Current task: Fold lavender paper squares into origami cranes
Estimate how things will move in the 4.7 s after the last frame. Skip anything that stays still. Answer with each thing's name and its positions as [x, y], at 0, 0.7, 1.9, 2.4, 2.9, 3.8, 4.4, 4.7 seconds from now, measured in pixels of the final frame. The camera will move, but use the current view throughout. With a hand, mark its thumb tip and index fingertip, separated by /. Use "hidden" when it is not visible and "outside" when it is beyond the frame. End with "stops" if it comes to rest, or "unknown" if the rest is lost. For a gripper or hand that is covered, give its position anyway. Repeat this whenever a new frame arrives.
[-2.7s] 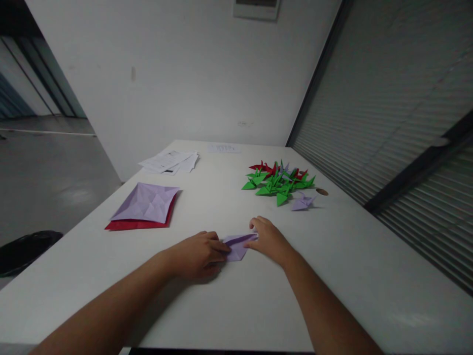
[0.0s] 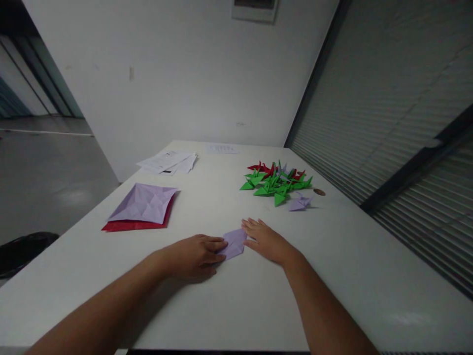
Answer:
partly folded lavender origami paper: [232, 245] [229, 242] [230, 241] [230, 239] [231, 235] [229, 238] [220, 233] [219, 231]
left hand: [214, 273]/[227, 261] [211, 254]/[210, 260] [202, 249]/[200, 258] [223, 246]/[225, 230] [220, 245]/[230, 228] [231, 245]/[230, 248] [223, 227]/[221, 229] [221, 225]/[221, 225]
right hand: [244, 241]/[238, 227] [245, 234]/[247, 235] [248, 227]/[250, 227] [242, 229]/[245, 229] [240, 227]/[244, 227] [239, 227]/[242, 232] [238, 234]/[232, 224] [229, 247]/[219, 232]

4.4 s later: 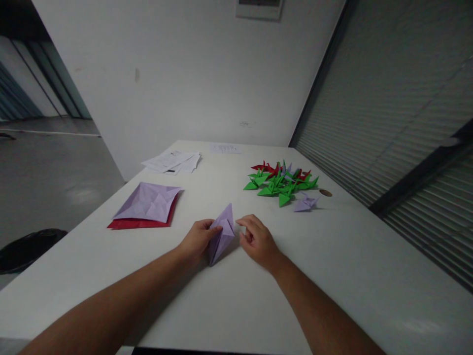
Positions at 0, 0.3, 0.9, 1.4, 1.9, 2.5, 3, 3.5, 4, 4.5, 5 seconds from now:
left hand: [226, 228]/[224, 230] [224, 225]/[224, 226] [218, 229]/[220, 223] [217, 236]/[221, 223] [218, 238]/[217, 216] [215, 238]/[223, 228] [216, 242]/[230, 243] [216, 243]/[229, 246] [219, 249]/[228, 248] [221, 257]/[227, 246] [220, 262]/[228, 239]
right hand: [241, 235]/[235, 225] [232, 248]/[221, 232] [232, 246]/[228, 244] [235, 242]/[232, 242] [237, 241]/[234, 241] [237, 243]/[234, 244] [238, 245]/[235, 244] [239, 248]/[235, 248] [240, 247]/[237, 251] [235, 249]/[233, 241] [235, 251]/[231, 238]

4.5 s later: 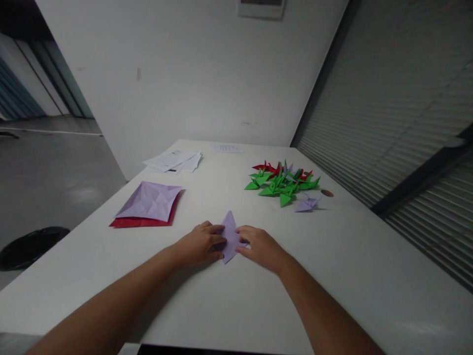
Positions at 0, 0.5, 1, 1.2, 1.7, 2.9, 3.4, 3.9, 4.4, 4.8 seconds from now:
left hand: [223, 256]/[229, 245] [222, 261]/[230, 238] [225, 250]/[229, 240] [224, 245]/[230, 238] [225, 248]/[228, 231] [211, 243]/[224, 225] [214, 238]/[224, 225] [215, 237]/[224, 226] [219, 236]/[221, 229] [223, 258]/[231, 255]
right hand: [237, 249]/[235, 241] [237, 250]/[232, 237] [234, 255]/[232, 237] [234, 252]/[232, 239] [239, 250]/[233, 240] [241, 244]/[233, 236] [239, 240]/[234, 237] stops

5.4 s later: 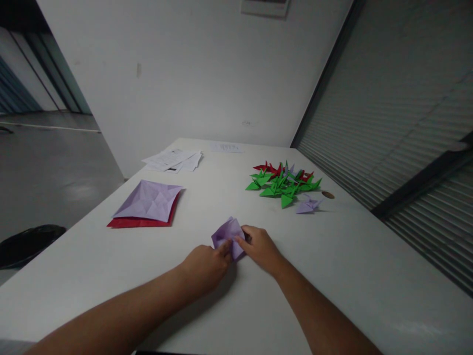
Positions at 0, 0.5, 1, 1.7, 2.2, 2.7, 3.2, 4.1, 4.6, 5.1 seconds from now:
left hand: [220, 265]/[227, 257] [222, 263]/[225, 258] [223, 258]/[226, 253] [221, 260]/[226, 253] [225, 260]/[227, 253] [221, 261]/[230, 250] [212, 260]/[230, 258] [210, 254]/[220, 258] [213, 260]/[215, 265] [211, 259]/[220, 257]
right hand: [237, 237]/[243, 243] [239, 233]/[239, 239] [245, 233]/[237, 235] [242, 234]/[238, 238] [241, 234]/[236, 240] [246, 233]/[234, 220] [248, 235]/[236, 233] [246, 237]/[244, 240] [245, 238]/[245, 240] [246, 238]/[249, 239]

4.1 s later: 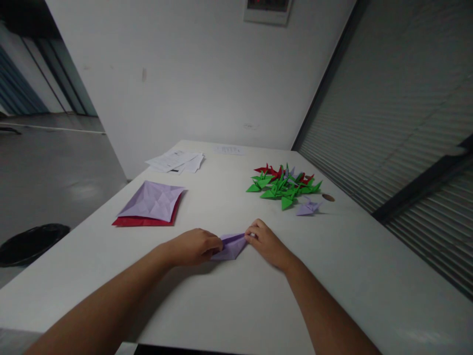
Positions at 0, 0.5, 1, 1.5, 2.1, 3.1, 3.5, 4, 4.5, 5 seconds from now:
left hand: [211, 252]/[220, 255] [214, 258]/[216, 263] [212, 257]/[220, 255] [213, 254]/[228, 258] [213, 256]/[225, 262] [217, 257]/[218, 263] [217, 257]/[213, 264] [216, 257]/[212, 264] [214, 258]/[210, 265] [215, 256]/[218, 261]
right hand: [246, 236]/[244, 240] [245, 238]/[245, 240] [246, 238]/[249, 239] [247, 238]/[243, 235] [247, 235]/[241, 234] [238, 251]/[226, 239] [241, 248]/[230, 238] [247, 238]/[240, 238] [250, 235]/[247, 237] [251, 233]/[248, 236]

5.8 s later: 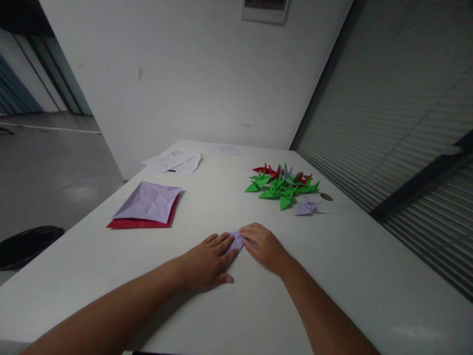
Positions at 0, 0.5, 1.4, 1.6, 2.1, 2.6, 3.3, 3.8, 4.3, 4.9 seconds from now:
partly folded lavender origami paper: [234, 243] [230, 244] [232, 242] [232, 243] [231, 242] [230, 243] [230, 248] [228, 249] [228, 251] [224, 246]
right hand: [243, 239]/[236, 236] [237, 255]/[226, 237] [240, 256]/[237, 231] [240, 256]/[238, 230] unknown

